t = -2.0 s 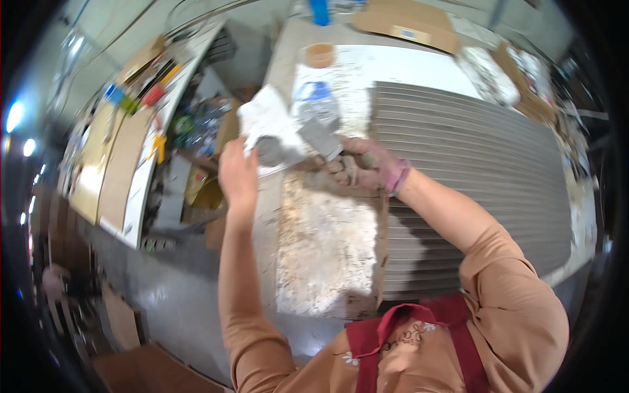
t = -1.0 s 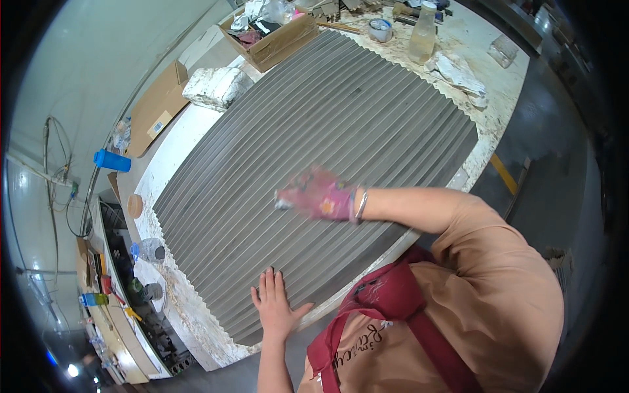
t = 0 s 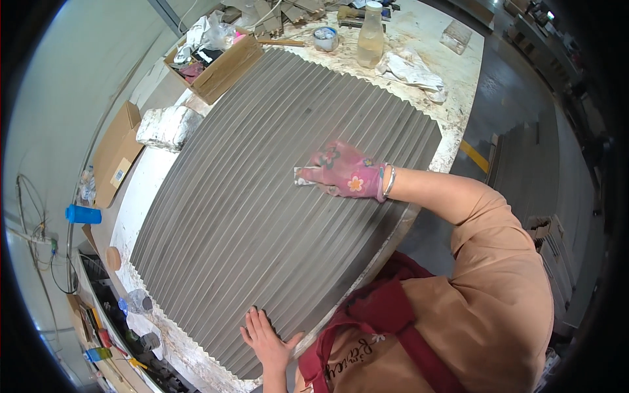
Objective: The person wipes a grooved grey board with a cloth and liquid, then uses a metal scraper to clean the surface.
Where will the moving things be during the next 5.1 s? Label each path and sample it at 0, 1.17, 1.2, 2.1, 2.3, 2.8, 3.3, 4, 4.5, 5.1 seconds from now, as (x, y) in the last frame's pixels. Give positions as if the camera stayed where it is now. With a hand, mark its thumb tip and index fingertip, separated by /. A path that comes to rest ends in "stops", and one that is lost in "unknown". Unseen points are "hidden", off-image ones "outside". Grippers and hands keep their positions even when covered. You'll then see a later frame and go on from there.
small folded wiping cloth: (304, 177) (324, 115) (304, 150) (398, 84) (322, 155) (399, 85) (299, 261) (367, 176) (318, 290) (344, 249)
left hand: (304, 334)/(259, 312) (302, 334)/(256, 311) (302, 334)/(256, 311) (311, 327)/(268, 308) (313, 324)/(269, 304) (313, 324)/(268, 305) (311, 322)/(268, 301) (308, 328)/(264, 308) stops
right hand: (322, 160)/(306, 150) (353, 125)/(342, 107) (335, 143)/(321, 126) (401, 88)/(395, 76) (346, 164)/(334, 151) (408, 93)/(399, 77) (329, 255)/(308, 245) (385, 178)/(368, 169) (336, 286)/(326, 286) (373, 251)/(351, 251)

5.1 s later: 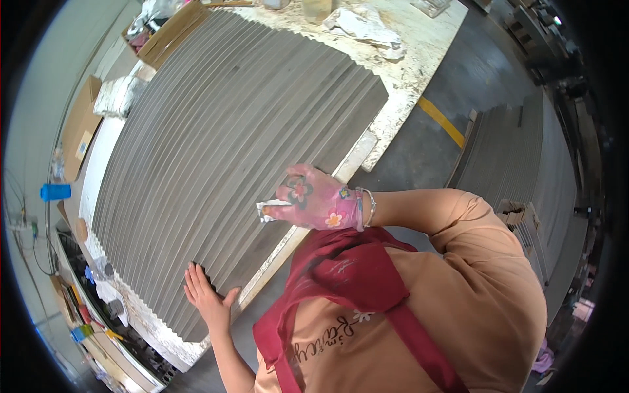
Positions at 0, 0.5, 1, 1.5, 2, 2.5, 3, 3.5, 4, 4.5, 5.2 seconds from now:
small folded wiping cloth: (268, 210) (290, 155) (237, 260) (199, 237) (201, 111) (155, 187) (257, 35) (289, 17) (191, 97) (278, 9) (209, 70)
left hand: (240, 290)/(196, 266) (238, 292)/(196, 268) (245, 282)/(194, 264) (247, 281)/(195, 280) (155, 276)/(127, 276) (137, 203)/(120, 201) (132, 211)/(121, 208) (131, 213)/(120, 209) (130, 210)/(121, 204) (129, 214)/(120, 209) (131, 217)/(121, 211)
right hand: (300, 214)/(277, 213) (317, 162)/(294, 152) (255, 263)/(237, 258) (217, 232)/(197, 235) (204, 129)/(199, 117) (164, 194)/(161, 175) (263, 41)/(259, 31) (291, 16)/(290, 11) (205, 102)/(189, 92) (275, 13)/(272, 7) (228, 76)/(206, 69)

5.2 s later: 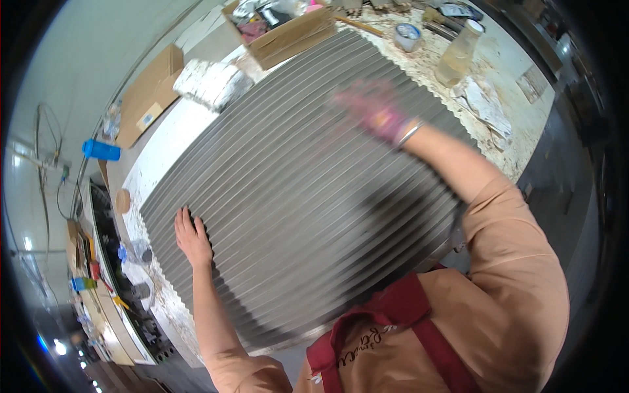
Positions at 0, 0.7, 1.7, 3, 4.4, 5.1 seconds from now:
small folded wiping cloth: (339, 100) (380, 47) (367, 34) (305, 57) (259, 79) (307, 46)
left hand: (197, 219)/(185, 208) (195, 217)/(184, 205) (182, 211)/(170, 205) stops
right hand: (355, 114)/(338, 99) (378, 52)/(374, 39) (370, 40)/(366, 30) (306, 65)/(300, 58) (274, 90)/(259, 81) (306, 52)/(302, 49)

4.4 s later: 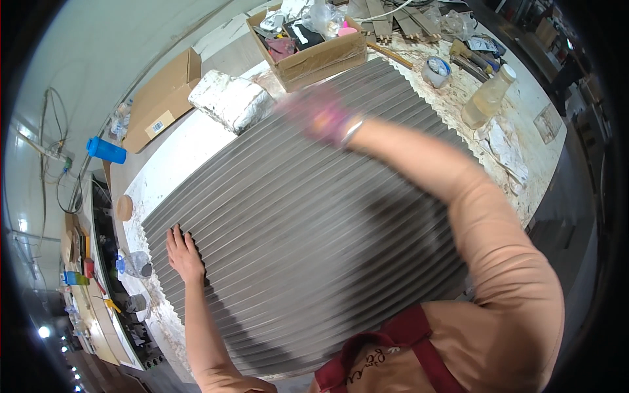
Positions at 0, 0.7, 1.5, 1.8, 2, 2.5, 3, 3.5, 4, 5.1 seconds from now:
small folded wiping cloth: (281, 105) (333, 73) (226, 171) (332, 82) (339, 85) (172, 209) (281, 114) (257, 130) (264, 132) (273, 128)
grooved grey board: (319, 214) (319, 214) (319, 214) (319, 214) (319, 214) (319, 214) (319, 214) (319, 214) (319, 214) (314, 230)
left hand: (186, 236)/(175, 227) (188, 233)/(176, 224) (186, 237)/(175, 228) (189, 234)/(178, 225) (190, 232)/(178, 224) (189, 230)/(173, 222) (196, 232)/(176, 221) (168, 255)/(156, 245) (168, 256)/(155, 245) (169, 216)/(158, 209)
right hand: (296, 119)/(281, 108) (332, 79)/(326, 76) (241, 179)/(228, 165) (337, 87)/(329, 73) (343, 89)/(343, 77) (178, 212)/(175, 199) (283, 124)/(285, 114) (268, 134)/(262, 122) (279, 128)/(271, 119) (268, 136)/(273, 124)

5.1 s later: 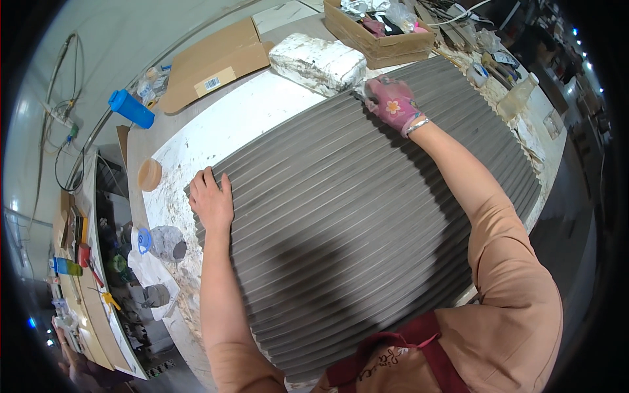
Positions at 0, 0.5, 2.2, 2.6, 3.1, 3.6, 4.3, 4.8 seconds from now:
small folded wiping cloth: (365, 93) (360, 90) (227, 169) (223, 183) (230, 139) (186, 186) (195, 209) (289, 157)
grooved grey board: (364, 211) (363, 210) (365, 212) (355, 221) (346, 232) (341, 233) (354, 221) (349, 226)
left hand: (224, 178)/(208, 170) (223, 179)/(208, 170) (200, 264)/(189, 249) (227, 286)/(215, 273) (231, 283)/(220, 270) (230, 286)/(220, 272) (228, 285)/(219, 271) (225, 288)/(216, 275)
right hand: (366, 98)/(369, 88) (364, 97)/(369, 88) (237, 171)/(231, 163) (234, 177)/(221, 167) (232, 151)/(224, 139) (195, 190)/(187, 184) (203, 214)/(192, 203) (301, 166)/(285, 148)

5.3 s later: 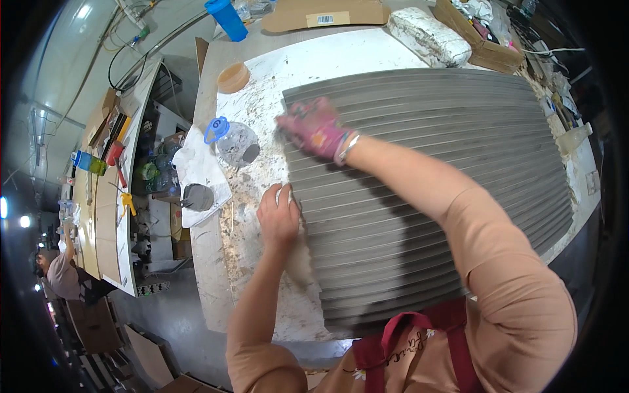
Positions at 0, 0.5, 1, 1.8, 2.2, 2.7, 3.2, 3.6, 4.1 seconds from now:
small folded wiping cloth: (283, 130) (324, 112) (401, 95) (285, 150) (288, 150) (321, 139) (480, 101) (465, 97) (375, 116)
grooved grey board: (423, 192) (422, 193) (426, 186) (426, 193) (426, 193) (432, 186) (437, 186) (431, 187) (420, 196)
right hand: (294, 131)/(285, 117) (333, 118)/(323, 106) (403, 103)/(395, 86) (295, 152)/(285, 137) (302, 151)/(296, 134) (331, 143)/(330, 131) (483, 107)/(483, 94) (466, 105)/(468, 86) (382, 128)/(373, 105)

